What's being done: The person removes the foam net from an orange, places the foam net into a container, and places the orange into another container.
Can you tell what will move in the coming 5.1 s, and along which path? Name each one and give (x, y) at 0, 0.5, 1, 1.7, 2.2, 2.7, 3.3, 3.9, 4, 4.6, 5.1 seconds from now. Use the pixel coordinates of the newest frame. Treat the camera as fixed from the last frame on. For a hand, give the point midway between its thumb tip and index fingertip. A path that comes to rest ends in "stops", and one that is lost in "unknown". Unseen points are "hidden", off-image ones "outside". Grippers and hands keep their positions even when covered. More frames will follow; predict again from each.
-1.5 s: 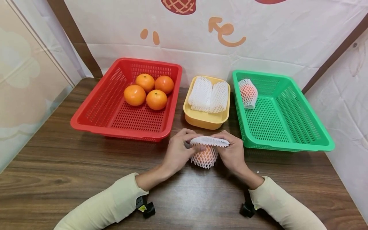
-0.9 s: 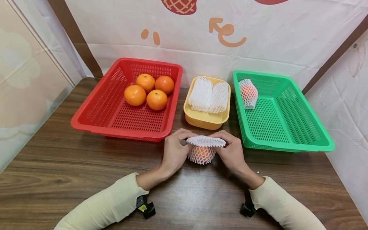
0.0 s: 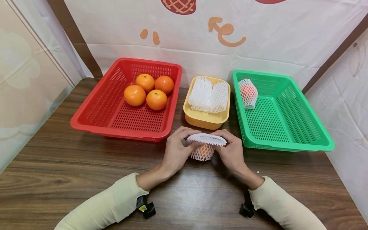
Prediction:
orange: (202, 148) (200, 146) (202, 146) (203, 146) (203, 145) (204, 144) (204, 143) stops
white foam net: (204, 145) (203, 143) (204, 143) (205, 140) (205, 138) (205, 135) (205, 129) (210, 115) (212, 111) (219, 94) (219, 90)
left hand: (194, 138) (191, 137) (194, 139) (195, 139) (194, 138) (194, 137) (193, 133) (191, 115) (192, 111) (201, 101) (206, 98)
right hand: (202, 138) (199, 138) (201, 138) (200, 136) (201, 135) (199, 135) (202, 130) (217, 114) (220, 110) (220, 95) (217, 91)

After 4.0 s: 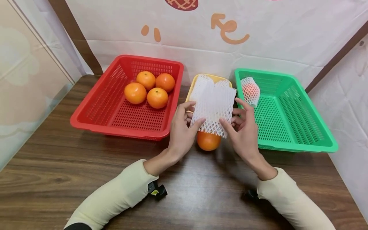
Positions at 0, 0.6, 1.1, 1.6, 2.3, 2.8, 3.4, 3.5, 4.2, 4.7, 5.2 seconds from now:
white foam net: (213, 111) (221, 94) (221, 89) (219, 91) (218, 95) (216, 98) stops
left hand: (193, 111) (203, 100) (208, 97) (206, 102) (206, 109) (202, 113) (203, 111) (204, 111) (203, 139) stops
right hand: (222, 110) (222, 95) (219, 90) (217, 93) (213, 105) (212, 106) (209, 105) (210, 104) (233, 88) (246, 79) (249, 83)

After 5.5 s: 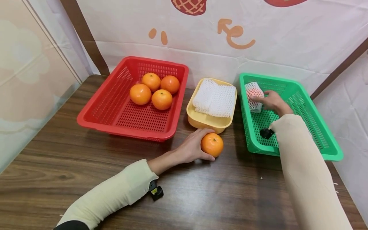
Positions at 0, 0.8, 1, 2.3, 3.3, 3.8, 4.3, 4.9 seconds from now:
orange: (212, 145) (207, 142) (206, 137) (148, 103) (130, 104) (130, 108) stops
orange: (255, 97) (261, 90) (267, 86) (246, 97) (212, 136) (207, 145) stops
white foam net: (255, 97) (261, 90) (266, 86) (245, 96) (209, 134) (204, 144) stops
left hand: (207, 145) (203, 141) (201, 137) (145, 100) (126, 102) (124, 106) (124, 109) (124, 94)
right hand: (250, 94) (252, 90) (260, 84) (239, 97) (204, 135) (198, 145) stops

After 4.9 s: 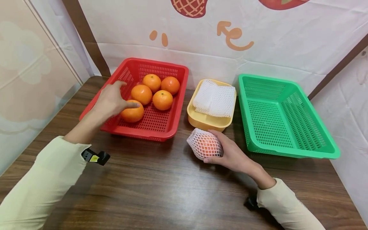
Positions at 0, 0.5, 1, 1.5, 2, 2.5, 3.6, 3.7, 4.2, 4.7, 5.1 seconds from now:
orange: (208, 146) (210, 146) (209, 147) (206, 146) (207, 151) (207, 152) (208, 157) (207, 157) stops
white foam net: (205, 144) (207, 144) (208, 145) (206, 146) (207, 150) (208, 151) (209, 157) stops
left hand: (126, 94) (176, 131) (194, 148) (193, 140) (197, 143) (198, 149) (198, 148) (196, 147) stops
right hand: (198, 145) (201, 145) (202, 147) (204, 144) (203, 145) (206, 147) stops

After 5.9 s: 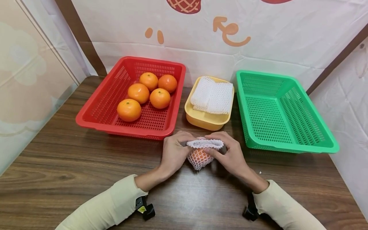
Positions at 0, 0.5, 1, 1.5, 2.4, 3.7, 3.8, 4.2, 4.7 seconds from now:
white foam net: (202, 153) (205, 152) (203, 151) (206, 152) (204, 149) (207, 149) (206, 149) (204, 147) (207, 145)

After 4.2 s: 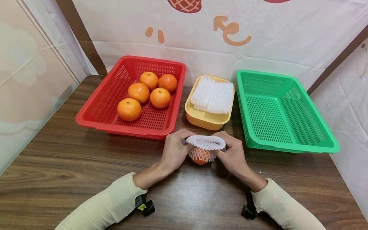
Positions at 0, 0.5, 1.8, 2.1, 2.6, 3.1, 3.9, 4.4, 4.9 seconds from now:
white foam net: (204, 147) (207, 144) (205, 141) (207, 142) (204, 135) (206, 131) (222, 117) (231, 107) (230, 97)
left hand: (189, 140) (196, 145) (193, 142) (197, 148) (196, 141) (195, 143) (202, 148) (203, 153) (200, 147)
right hand: (201, 144) (203, 141) (201, 143) (204, 142) (200, 142) (203, 138) (215, 130) (226, 120) (229, 111)

